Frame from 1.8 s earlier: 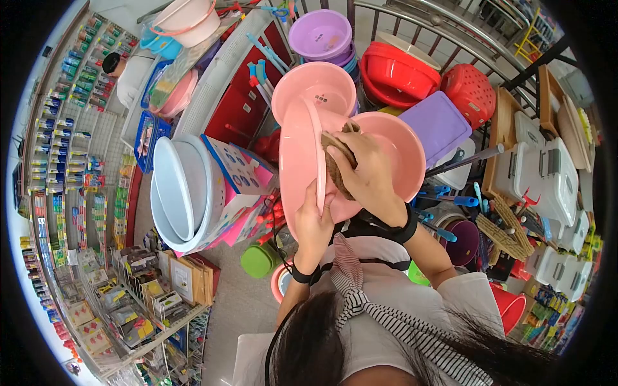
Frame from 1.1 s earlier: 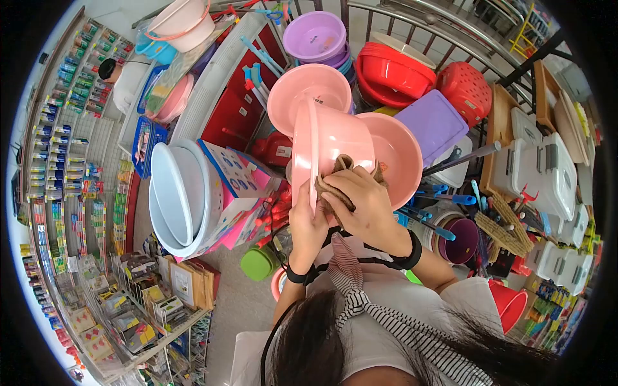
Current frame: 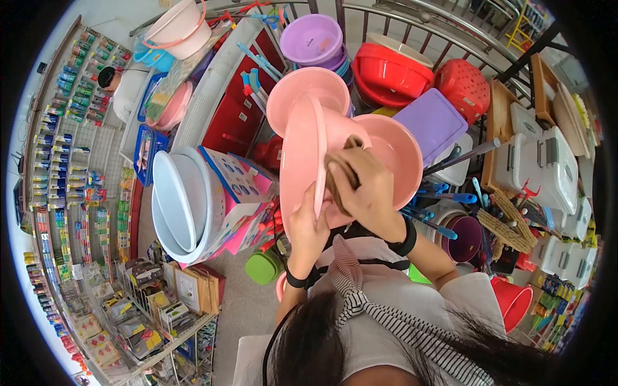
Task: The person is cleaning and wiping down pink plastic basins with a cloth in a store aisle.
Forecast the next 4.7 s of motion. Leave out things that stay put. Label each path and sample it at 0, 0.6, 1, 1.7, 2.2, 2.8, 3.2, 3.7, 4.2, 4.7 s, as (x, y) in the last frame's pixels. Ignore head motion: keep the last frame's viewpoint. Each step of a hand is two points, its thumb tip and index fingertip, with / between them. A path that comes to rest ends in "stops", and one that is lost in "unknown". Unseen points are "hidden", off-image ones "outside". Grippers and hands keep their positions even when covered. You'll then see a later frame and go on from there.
pink plastic basin: (314, 166) (312, 167) (305, 166) (307, 159) (291, 164) (302, 157) (299, 154) (300, 157) (300, 167) (295, 157)
brown cleaning cloth: (343, 176) (343, 177) (355, 166) (349, 201) (337, 206) (334, 161) (321, 151) (338, 162) (338, 151) (337, 158)
left hand: (323, 202)/(317, 176) (318, 205)/(315, 181) (319, 217)/(321, 191) (320, 205)/(297, 176) (305, 207)/(280, 183) (297, 209)/(288, 184) (294, 208)/(287, 179) (295, 205)/(286, 182) (297, 201)/(287, 184) (293, 206)/(284, 185)
right hand: (334, 170)/(333, 158) (338, 173)/(338, 165) (338, 152)/(346, 146) (323, 225)/(326, 211) (318, 237)/(317, 221) (309, 183)/(301, 166) (309, 165)/(303, 152) (305, 188)/(299, 184) (313, 163)/(306, 154) (313, 170)/(303, 164)

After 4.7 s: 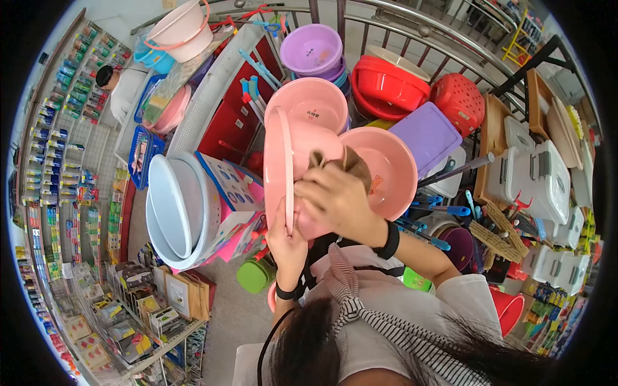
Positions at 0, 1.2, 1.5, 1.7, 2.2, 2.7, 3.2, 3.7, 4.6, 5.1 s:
pink plastic basin: (297, 169) (310, 192) (310, 182) (307, 180) (304, 157) (297, 164) (281, 175) (268, 165) (297, 165) (296, 170)
brown cleaning cloth: (340, 172) (334, 187) (351, 174) (344, 163) (344, 184) (347, 212) (339, 179) (328, 159) (353, 152) (348, 148)
left hand: (293, 217)/(285, 196) (303, 219)/(294, 202) (300, 223)/(291, 204) (292, 232)/(288, 209) (310, 232)/(309, 207) (298, 194)/(285, 176) (276, 212)/(262, 199) (282, 223)/(256, 206) (284, 234)/(264, 220) (313, 238)/(296, 229)
right hand: (316, 182)/(307, 176) (318, 206)/(313, 202) (333, 178)/(325, 169) (328, 180)/(325, 169) (325, 179)/(341, 179) (316, 236)/(321, 230) (324, 207)/(327, 196) (316, 192)/(309, 179) (344, 184)/(333, 179) (336, 157)/(327, 143)

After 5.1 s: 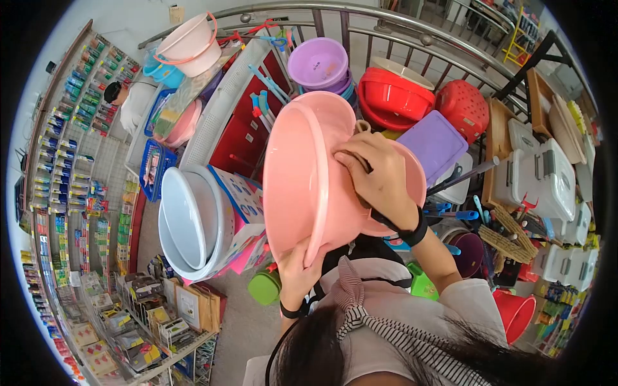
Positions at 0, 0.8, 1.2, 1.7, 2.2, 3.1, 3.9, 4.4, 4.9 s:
pink plastic basin: (311, 181) (312, 189) (304, 190) (303, 182) (302, 179) (303, 178) (298, 180) stops
brown cleaning cloth: (361, 159) (383, 226) (409, 207) (410, 180) (365, 184) (367, 189) (361, 187) (356, 201) (339, 191)
left hand: (328, 247)/(312, 238) (331, 253)/(337, 237) (290, 236)/(276, 224) (255, 243)/(259, 220) (278, 239)/(262, 218) (285, 246)/(253, 220) (282, 254)/(253, 226) (280, 255)/(251, 227) (275, 257)/(256, 229)
right hand: (350, 168)/(342, 155) (372, 190)/(372, 207) (421, 167)/(412, 178) (413, 180)/(425, 154) (346, 214)/(336, 197) (353, 238)/(336, 227) (346, 217)/(336, 204) (338, 238)/(323, 231) (339, 240)/(330, 194)

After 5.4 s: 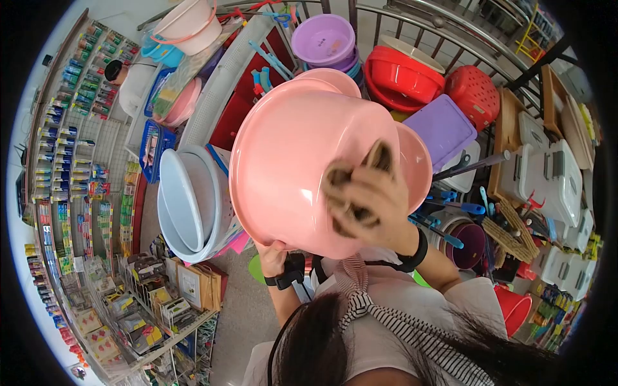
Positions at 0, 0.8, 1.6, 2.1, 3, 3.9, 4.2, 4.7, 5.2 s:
pink plastic basin: (309, 169) (300, 167) (293, 174) (295, 179) (296, 185) (305, 182) (307, 183) (302, 180) (300, 180)
brown cleaning cloth: (355, 187) (352, 181) (358, 169) (347, 196) (380, 166) (375, 169) (369, 169) (386, 168) (389, 170)
left hand: (279, 243)/(257, 207) (271, 244)/(253, 212) (273, 253)/(249, 216) (271, 256)/(240, 221) (283, 260)/(255, 229) (269, 254)/(260, 222) (269, 250)/(264, 219) (268, 249)/(263, 222) (261, 249)/(256, 220)
right hand: (336, 211)/(339, 193) (343, 191)/(340, 175) (349, 181)/(348, 161) (344, 209)/(336, 190) (370, 149)/(370, 130) (361, 152)/(364, 130) (355, 171)/(355, 146) (373, 154)/(374, 131) (378, 150)/(379, 134)

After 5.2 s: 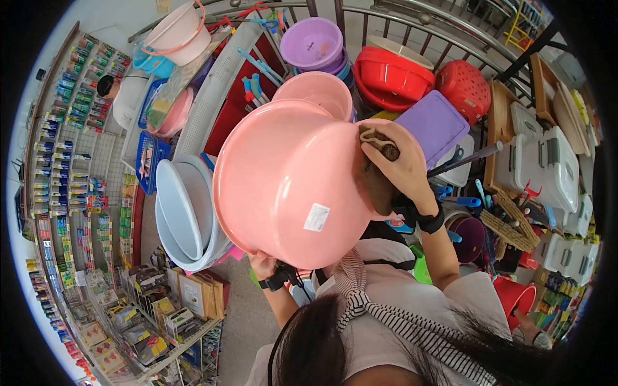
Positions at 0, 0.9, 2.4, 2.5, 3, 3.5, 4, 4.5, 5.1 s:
pink plastic basin: (294, 183) (281, 168) (293, 169) (292, 168) (287, 174) (287, 174) (285, 176) stops
brown cleaning cloth: (380, 168) (334, 208) (340, 195) (346, 160) (365, 146) (342, 155) (368, 153) (330, 165) (345, 156)
left hand: (259, 254)/(253, 225) (253, 225)/(236, 205) (258, 251)/(246, 217) (261, 251)/(251, 218) (263, 258)/(255, 225) (264, 257)/(255, 226) unknown
right hand: (367, 149)/(368, 133) (333, 232)/(320, 223) (327, 226)/(316, 220) (334, 179)/(328, 159) (347, 137)/(347, 117) (325, 166)/(323, 149) (350, 159)/(351, 133) (319, 170)/(312, 152) (325, 168)/(317, 154)

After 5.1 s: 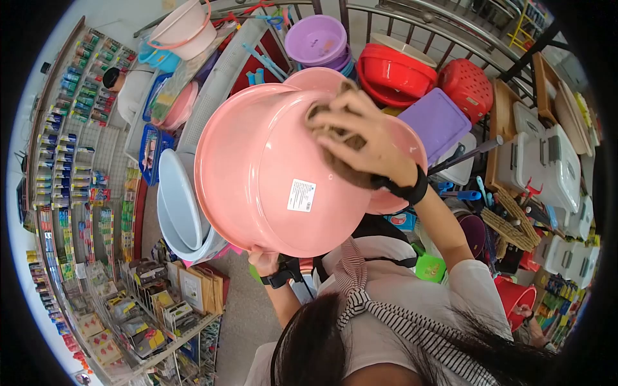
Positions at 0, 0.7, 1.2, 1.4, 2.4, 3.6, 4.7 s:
pink plastic basin: (285, 171) (278, 164) (281, 164) (287, 164) hidden (293, 175) (259, 165)
brown cleaning cloth: (343, 140) (336, 166) (370, 136) (388, 128) (370, 137) (375, 146) (320, 202)
left hand: (254, 248)/(250, 218) (250, 238)/(244, 211) (245, 235)/(243, 212) (250, 236)/(243, 211) unknown
right hand: (323, 151)/(315, 138) (332, 207)/(319, 201) (372, 123)/(366, 109) (392, 109)/(404, 99) (350, 168)/(348, 109) (365, 143)/(364, 100) (308, 246)/(299, 222)

